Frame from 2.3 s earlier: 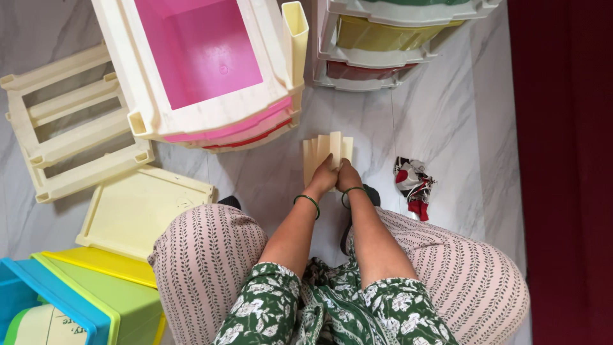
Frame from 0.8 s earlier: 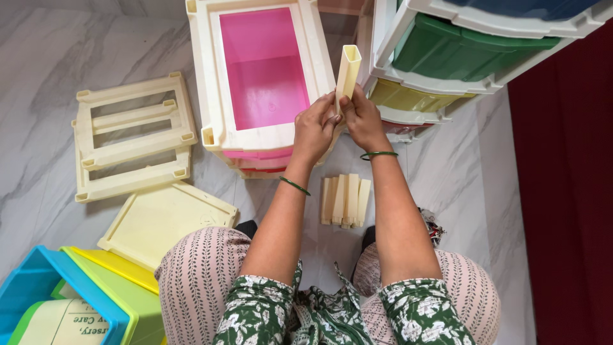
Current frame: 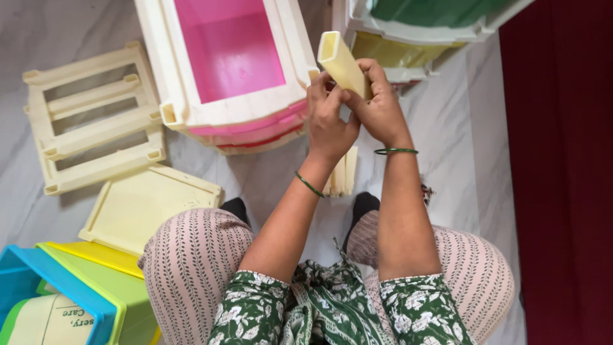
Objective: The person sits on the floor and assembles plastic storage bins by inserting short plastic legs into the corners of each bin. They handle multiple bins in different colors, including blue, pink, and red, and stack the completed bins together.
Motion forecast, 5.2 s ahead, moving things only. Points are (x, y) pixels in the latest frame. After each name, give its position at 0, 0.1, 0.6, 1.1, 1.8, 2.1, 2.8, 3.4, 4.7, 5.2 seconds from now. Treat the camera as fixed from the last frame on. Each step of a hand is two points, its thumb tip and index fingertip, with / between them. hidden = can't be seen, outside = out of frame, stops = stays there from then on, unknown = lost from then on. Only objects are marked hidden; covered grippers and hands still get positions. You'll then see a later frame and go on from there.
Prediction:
cream plastic leg: (343, 65) (364, 70) (351, 145) (346, 156) hidden hidden hidden hidden hidden hidden
cream plastic rack frame: (228, 46) (228, 46) (228, 46) (228, 46) (228, 46) (218, 39) (219, 40) (189, 23) (56, 117) (97, 147)
left hand: (355, 108)/(350, 85) (366, 115)/(365, 95) (350, 165)/(345, 156) (345, 180)/(343, 165) (311, 107)/(309, 101) (194, 94)/(186, 86) (191, 97)/(188, 104) (137, 69)/(147, 78) (102, 208)/(106, 203) (142, 186)/(148, 187)
right hand: (342, 94)/(351, 72) (357, 99)/(364, 81) (346, 157)/(355, 156) (343, 169)/(356, 164) (333, 71)/(341, 65) (309, 66)/(328, 50) (307, 66)/(309, 72) (324, 23)/(309, 30) (134, 135)/(150, 91) (161, 194)/(161, 176)

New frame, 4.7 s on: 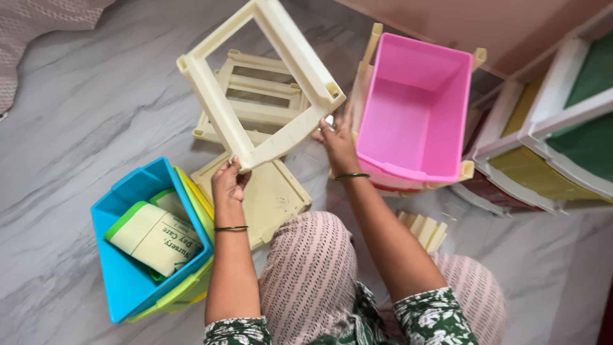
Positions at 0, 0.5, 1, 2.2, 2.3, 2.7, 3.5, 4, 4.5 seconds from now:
cream plastic rack frame: (261, 81) (254, 113) (243, 106) (247, 88) stops
pink plastic bin: (415, 110) (415, 110) (415, 110) (409, 114) (409, 110) (406, 114) (428, 146) (329, 155) (109, 206)
left hand: (237, 158)/(239, 156) (260, 158)/(261, 162) (264, 148)/(260, 152) (356, 151)/(333, 137) (354, 152)/(331, 140) (358, 153)/(350, 148) (375, 180)/(363, 149) (264, 231)/(239, 188) (96, 299)/(69, 273)
right hand: (321, 124)/(346, 102) (276, 173)/(280, 159) (273, 170)/(272, 155) (408, 193)/(416, 165) (409, 191)/(418, 164) (416, 184)/(415, 182) (454, 224)/(455, 220) (376, 253)/(378, 239) (212, 247)/(189, 243)

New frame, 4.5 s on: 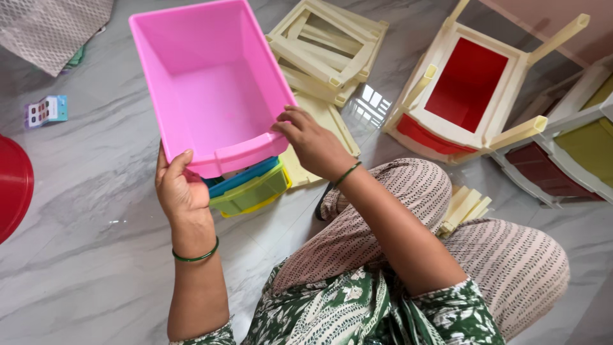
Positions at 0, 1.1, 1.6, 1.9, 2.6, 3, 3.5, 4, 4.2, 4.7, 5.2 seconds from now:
pink plastic bin: (213, 84) (197, 111) stops
cream plastic leg: (419, 88) (419, 88) (419, 88) (416, 84) (411, 79) (415, 87) (427, 75) (487, 150) (482, 186) (442, 205) hidden
left hand: (191, 154)/(173, 128) (251, 123)/(228, 100) (426, 79)/(412, 60) (404, 96)/(394, 83) (402, 87)/(400, 87) (409, 94)/(407, 89) (413, 86)/(409, 94) (466, 156)/(467, 150) (459, 195)/(460, 188) (426, 215)/(423, 214) (455, 189)/(454, 188)
right hand: (292, 138)/(275, 128) (294, 122)/(286, 104) (450, 106)/(449, 97) (412, 119)/(416, 107) (399, 114)/(405, 97) (399, 116)/(406, 98) (404, 117)/(415, 100) (456, 158)/(467, 157) (452, 192)/(458, 199) (427, 214)/(440, 222) (459, 187)/(473, 187)

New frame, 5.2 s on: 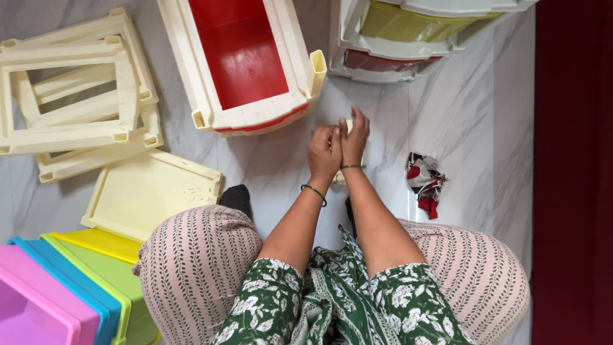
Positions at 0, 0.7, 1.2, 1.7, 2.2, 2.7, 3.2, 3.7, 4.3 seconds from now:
cream plastic leg: (316, 74) (289, 89) (288, 86) (294, 73) (352, 86) (367, 137) (364, 143) hidden hidden
left hand: (337, 132)/(336, 129) (293, 108)/(289, 83) (292, 109)/(289, 87) (297, 100)/(295, 79) (351, 124)/(347, 112) (355, 167)/(354, 144) (354, 175)/(356, 151) (323, 124)/(323, 117) (254, 123)/(234, 112)
right hand: (342, 118)/(355, 106) (285, 101)/(289, 86) (284, 102)/(290, 83) (290, 96)/(299, 71) (343, 110)/(350, 100) (358, 151)/(375, 147) (359, 159)/(374, 152) (331, 109)/(345, 92) (292, 112)/(307, 90)

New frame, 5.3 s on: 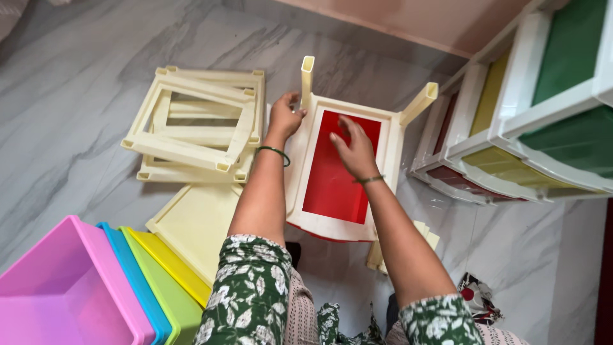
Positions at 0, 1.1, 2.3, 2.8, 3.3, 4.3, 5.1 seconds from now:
cream plastic leg: (306, 83) (303, 88) (298, 93) (333, 104) (453, 201) (409, 254) (414, 274)
left hand: (306, 110)/(297, 93) (304, 116)/(300, 102) (294, 107)/(289, 91) (330, 122)/(333, 103) (435, 220)/(437, 209) (401, 280)/(411, 265) (425, 226)/(430, 219)
right hand: (334, 137)/(343, 118) (299, 100)/(306, 91) (296, 112)/(305, 87) (334, 119)/(338, 102) (441, 219)/(445, 206) (402, 282)/(408, 269) (407, 259)/(409, 247)

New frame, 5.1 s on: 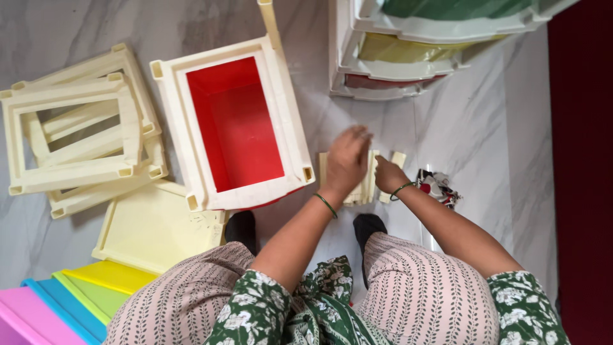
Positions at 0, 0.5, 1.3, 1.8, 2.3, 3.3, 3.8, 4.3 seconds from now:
cream plastic leg: (270, 24) (270, 24) (255, 14) outside outside (399, 129) (389, 173) (381, 156)
left hand: (364, 144)/(366, 134) (267, 51)/(251, 26) (277, 52)/(259, 11) (279, 51)/(259, 6) (276, 49)/(270, 21) (390, 159)/(386, 147) (385, 185)/(380, 176) (391, 178)/(392, 175)
right hand: (376, 168)/(376, 154) (278, 53)/(279, 11) (256, 11)/(263, 0) outside (255, 19)/outside (387, 149)/(400, 134) (381, 178)/(397, 171) (386, 172)/(401, 156)

